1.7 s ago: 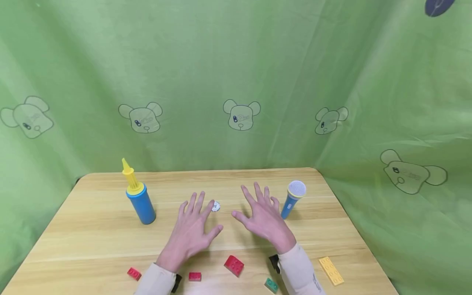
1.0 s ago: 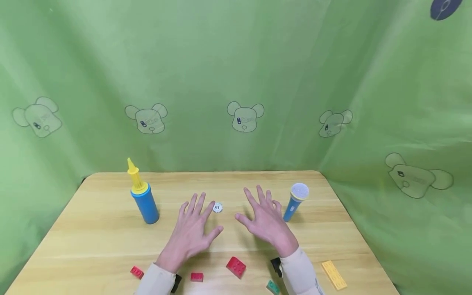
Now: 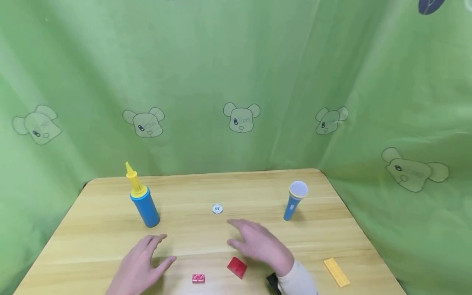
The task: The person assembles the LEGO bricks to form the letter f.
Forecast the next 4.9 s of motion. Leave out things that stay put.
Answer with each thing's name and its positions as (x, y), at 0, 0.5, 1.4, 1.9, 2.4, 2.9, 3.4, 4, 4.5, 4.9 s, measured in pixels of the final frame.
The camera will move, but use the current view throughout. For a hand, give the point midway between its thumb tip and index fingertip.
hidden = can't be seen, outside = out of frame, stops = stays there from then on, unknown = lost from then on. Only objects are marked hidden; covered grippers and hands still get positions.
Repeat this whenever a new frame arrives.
small red LEGO brick: (138, 275) (138, 275) (160, 276) (193, 268) (205, 267) (209, 266) stops
small red LEGO brick: (198, 279) (198, 279) (199, 281) (210, 271) stops
left hand: (185, 244) (166, 265) (178, 274) (211, 267) (221, 266) (225, 265) stops
right hand: (240, 228) (221, 255) (211, 281) (225, 270) (224, 268) (224, 267) (225, 268) (223, 266) (228, 260) (246, 242)

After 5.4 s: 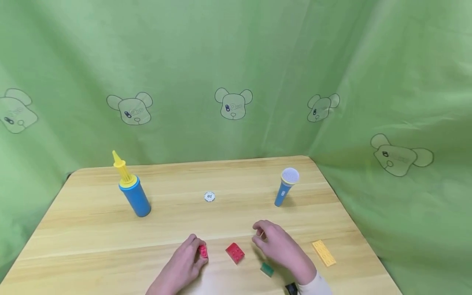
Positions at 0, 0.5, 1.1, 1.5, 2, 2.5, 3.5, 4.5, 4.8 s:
long yellow LEGO plate: (324, 252) (322, 250) (320, 247) (305, 242) (273, 231) (226, 235) (203, 249) stops
right hand: (265, 231) (316, 230) (329, 249) (314, 243) (282, 230) (235, 232) (213, 248) stops

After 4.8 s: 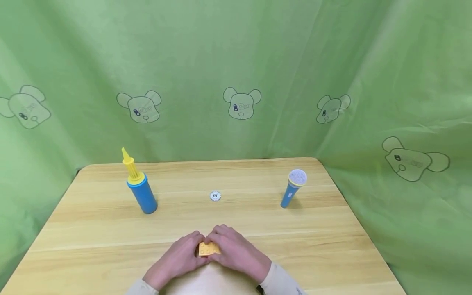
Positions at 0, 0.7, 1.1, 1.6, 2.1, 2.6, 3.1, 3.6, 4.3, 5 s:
small green LEGO brick: (272, 271) (272, 271) (273, 272) (273, 272) (265, 257) (246, 239) (224, 238) (210, 242) stops
right hand: (220, 248) (253, 233) (269, 251) (280, 273) (272, 258) (253, 241) (232, 237) (218, 243) stops

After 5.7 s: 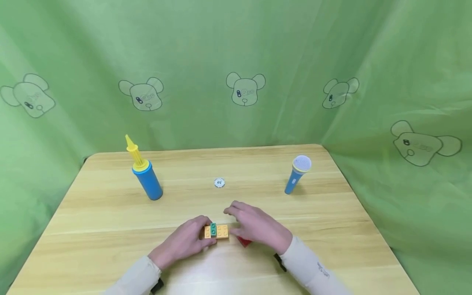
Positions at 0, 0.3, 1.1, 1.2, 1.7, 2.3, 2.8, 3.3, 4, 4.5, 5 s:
wide red LEGO brick: (244, 241) (244, 241) (246, 239) (246, 238) (247, 235) (236, 219) (228, 219) (224, 223) stops
right hand: (240, 220) (266, 223) (259, 235) (259, 235) (257, 235) (245, 220) (236, 220) (234, 224) stops

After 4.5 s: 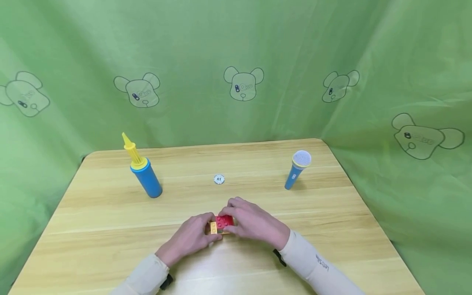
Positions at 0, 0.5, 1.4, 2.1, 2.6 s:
small red LEGO brick: hidden hidden hidden (220, 233) (221, 212)
small red LEGO brick: hidden hidden hidden (220, 236) (221, 219)
long yellow LEGO plate: (214, 229) (214, 229) (214, 229) (219, 227) (223, 206)
small green LEGO brick: (220, 231) (220, 231) (220, 231) (220, 225) (221, 201)
wide red LEGO brick: (224, 222) (224, 222) (224, 222) (225, 216) (225, 193)
left hand: (232, 230) (232, 230) (231, 230) (233, 229) (233, 212)
right hand: (234, 223) (234, 223) (235, 225) (234, 216) (235, 195)

